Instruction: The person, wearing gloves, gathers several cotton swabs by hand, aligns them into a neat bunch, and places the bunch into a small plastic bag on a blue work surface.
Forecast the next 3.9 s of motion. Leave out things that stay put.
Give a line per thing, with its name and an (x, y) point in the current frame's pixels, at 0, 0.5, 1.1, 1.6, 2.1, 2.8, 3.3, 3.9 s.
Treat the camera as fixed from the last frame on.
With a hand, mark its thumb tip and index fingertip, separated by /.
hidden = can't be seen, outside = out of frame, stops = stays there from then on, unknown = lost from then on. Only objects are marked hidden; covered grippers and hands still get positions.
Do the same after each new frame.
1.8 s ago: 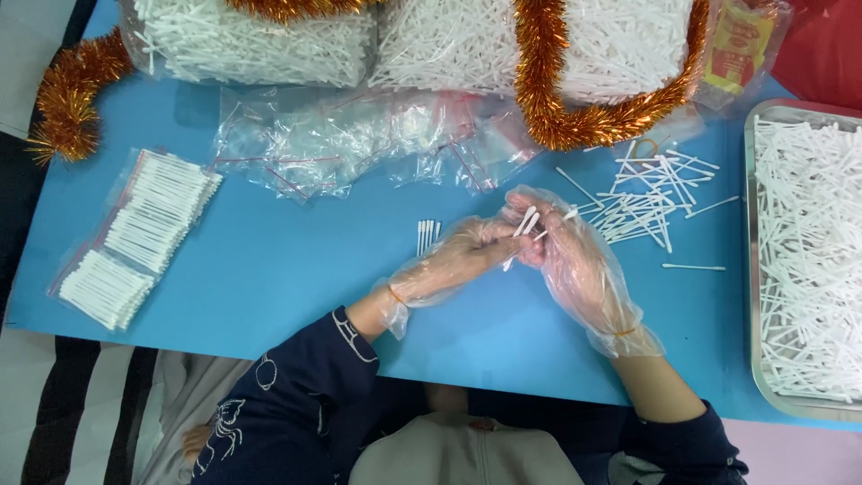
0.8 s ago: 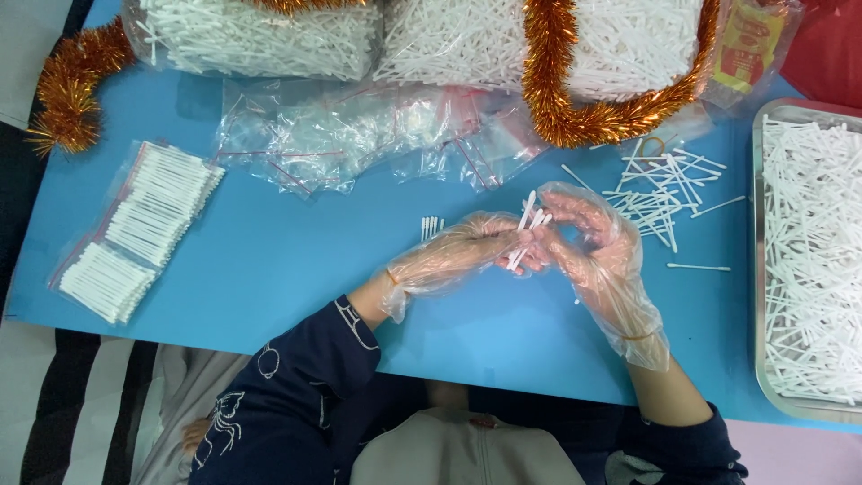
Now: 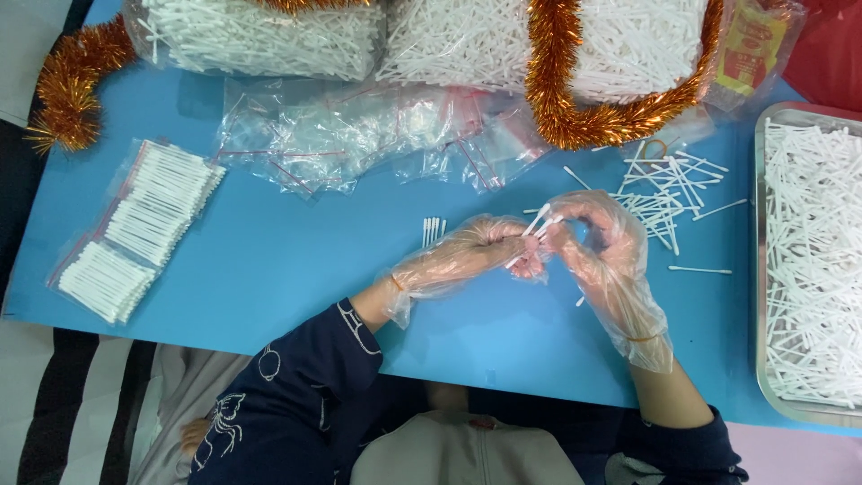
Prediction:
bunch of white cotton swabs: (531, 236) (512, 213) (512, 213) (531, 236) (508, 205) hidden hidden (436, 261)
left hand: (531, 243)/(542, 256) (519, 206)/(533, 226) (517, 225)/(524, 251) (526, 235)/(533, 246) (502, 207)/(512, 231) (537, 239)/(540, 237) (497, 255)/(496, 258) (451, 248)/(491, 239)
right hand: (543, 223)/(549, 221) (514, 253)/(517, 234) (518, 240)/(524, 231) (544, 209)/(538, 209) (514, 254)/(514, 229) (522, 247)/(515, 231) (514, 261)/(498, 235) (490, 264)/(444, 259)

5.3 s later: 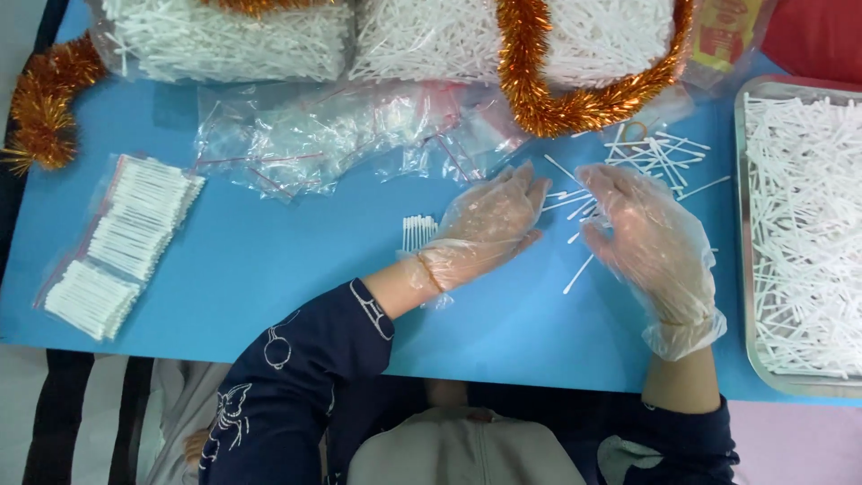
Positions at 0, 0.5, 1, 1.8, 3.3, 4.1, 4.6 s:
bunch of white cotton swabs: hidden (582, 198) (585, 196) (605, 184) (538, 220) (536, 211) (516, 199)
left hand: (538, 234)/(544, 180) (569, 176)/(564, 162) (546, 182)/(549, 197) (589, 200)/(591, 199) (545, 217)/(548, 248) (539, 222)/(552, 226) (521, 197)/(534, 201)
right hand: (588, 220)/(584, 171) (603, 206)/(591, 181) (598, 192)/(590, 174) (622, 169)/(611, 166) (598, 182)/(622, 186) (549, 212)/(557, 207) (534, 231)/(523, 215)

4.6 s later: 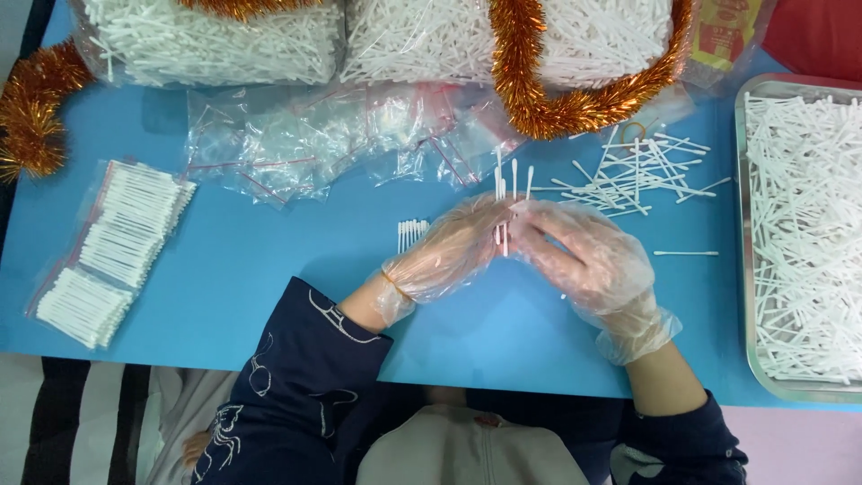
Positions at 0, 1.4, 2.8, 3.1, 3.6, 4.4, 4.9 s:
bunch of white cotton swabs: (506, 205) hidden (425, 254) (422, 265) hidden hidden hidden
left hand: (512, 203)/(525, 206) (527, 255)/(527, 262) (436, 240)/(437, 227) (447, 223)/(444, 223) (511, 228)/(514, 205) (573, 191)/(566, 196) (539, 199)/(538, 203)
right hand: (525, 238)/(513, 223) (521, 257)/(506, 234) (443, 275)/(403, 274) (444, 289)/(415, 269) (565, 227)/(562, 188) (589, 208)/(590, 199) (582, 197)/(582, 188)

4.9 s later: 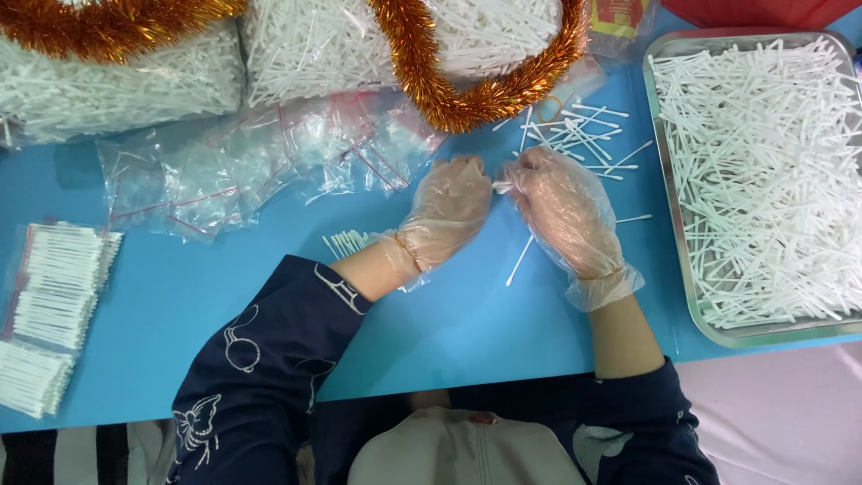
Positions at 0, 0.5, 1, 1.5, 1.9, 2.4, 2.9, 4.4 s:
bunch of white cotton swabs: (504, 186) (478, 174) (451, 226) (440, 228) (445, 227) (440, 230) (403, 217) (425, 232)
left hand: (473, 194)/(473, 198) (444, 195)/(429, 194) (443, 251)/(454, 269) (450, 242)/(470, 225) (447, 244)/(472, 235) (446, 241)/(460, 249) (414, 216)/(431, 232) (431, 236)/(441, 271)
right hand: (507, 187)/(507, 178) (511, 183)/(502, 161) (451, 231)/(440, 196) (434, 231)/(429, 195) (443, 235)/(445, 174) (477, 206)/(495, 166) (420, 266)/(410, 247) (484, 199)/(485, 184)

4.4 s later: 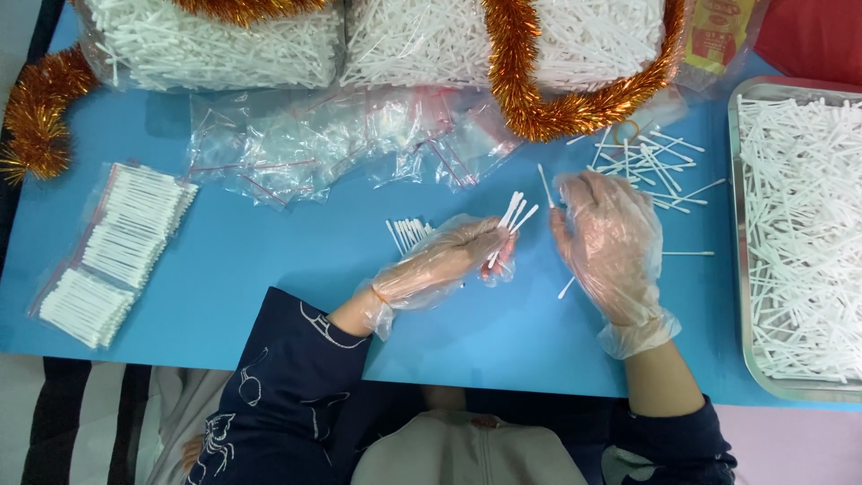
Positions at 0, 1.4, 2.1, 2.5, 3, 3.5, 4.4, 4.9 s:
bunch of white cotton swabs: (506, 226) (508, 216) (510, 242) (511, 257) (501, 269) (477, 281) (420, 264) (420, 262)
row of aligned white cotton swabs: (412, 241) (412, 241) (412, 241) (412, 241) (412, 241) (412, 241) (359, 275) (314, 282)
single white cotton swab: (545, 186) (510, 181) stops
left hand: (508, 231)/(512, 267) (499, 226)/(509, 247) (504, 250)/(493, 249) (516, 269)/(500, 289) (517, 279)/(477, 301) (478, 299)/(442, 312) (402, 267)/(397, 223) (384, 203)/(372, 176)
right hand: (559, 205)/(564, 190) (515, 249)/(520, 213) (503, 248)/(490, 226) (514, 264)/(509, 217) (501, 262)/(495, 233) (462, 278)/(461, 259) (398, 262)/(379, 224) (417, 198)/(431, 163)

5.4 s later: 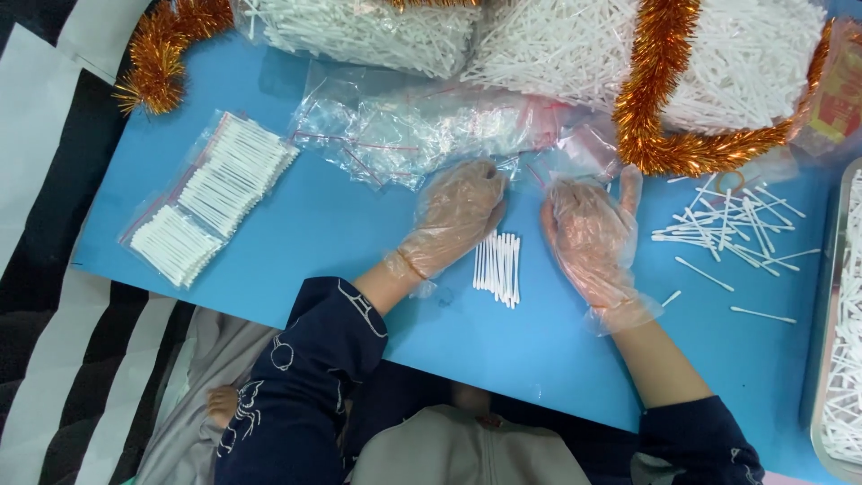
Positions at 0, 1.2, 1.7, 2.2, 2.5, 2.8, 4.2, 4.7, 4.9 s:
small clear zip bag: (545, 175) (536, 231) (537, 232) (546, 231) (547, 232) (547, 232) (558, 212) (569, 226) (556, 239)
left hand: (502, 192)/(494, 190) (548, 274)/(561, 190) (553, 288)/(570, 201) (555, 288)/(581, 216) (556, 292)/(581, 215) (556, 292)/(581, 216) (564, 302)/(584, 253) (556, 268)/(555, 249) (540, 254)/(539, 247)
right hand: (627, 171)/(614, 206) (557, 253)/(550, 233) (547, 255)/(540, 248) (552, 253)/(545, 248) (547, 251)/(539, 248) (550, 255)/(539, 251) (583, 240)/(586, 250) (548, 251)/(553, 255) (559, 254)/(557, 255)

